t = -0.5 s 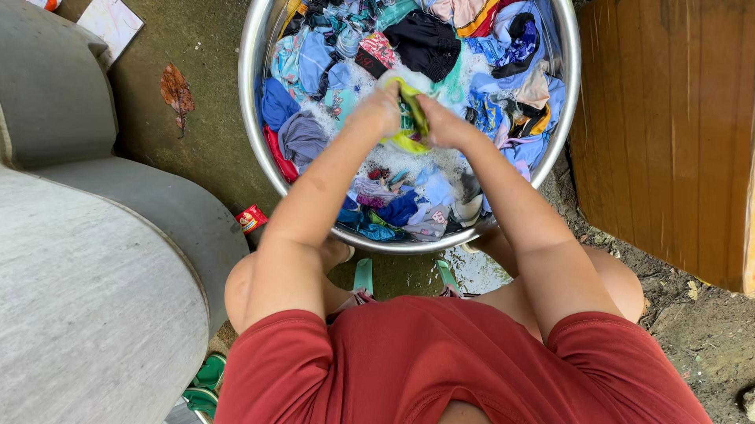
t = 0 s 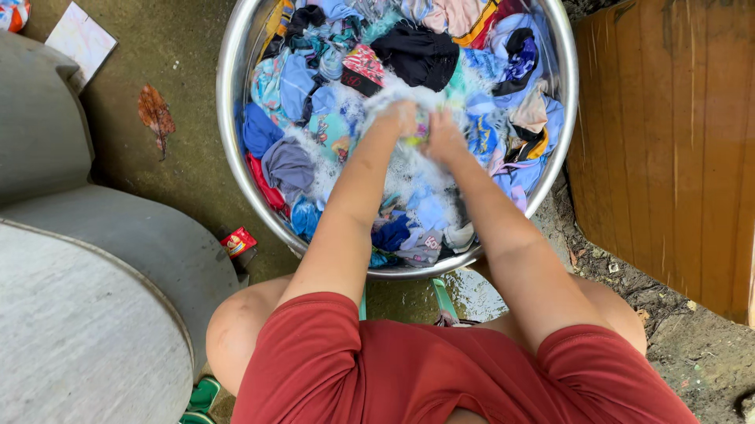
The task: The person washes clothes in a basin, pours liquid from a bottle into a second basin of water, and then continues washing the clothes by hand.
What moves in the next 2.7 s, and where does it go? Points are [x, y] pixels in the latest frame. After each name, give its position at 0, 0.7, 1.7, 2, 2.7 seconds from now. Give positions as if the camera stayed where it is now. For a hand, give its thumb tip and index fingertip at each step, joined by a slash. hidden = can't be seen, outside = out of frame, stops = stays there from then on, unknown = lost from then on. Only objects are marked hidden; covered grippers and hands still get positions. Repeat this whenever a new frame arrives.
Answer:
lime-green and gray patterned garment: [418, 132] [395, 152] [427, 131] [424, 145] [406, 153]
left hand: [415, 127]/[414, 113] [420, 168]/[416, 166] [416, 118]/[431, 80] [392, 158]/[404, 106] [398, 116]/[397, 116]
right hand: [424, 146]/[432, 114] [408, 179]/[411, 161] [470, 101]/[459, 106] [431, 103]/[412, 105] [414, 111]/[380, 119]

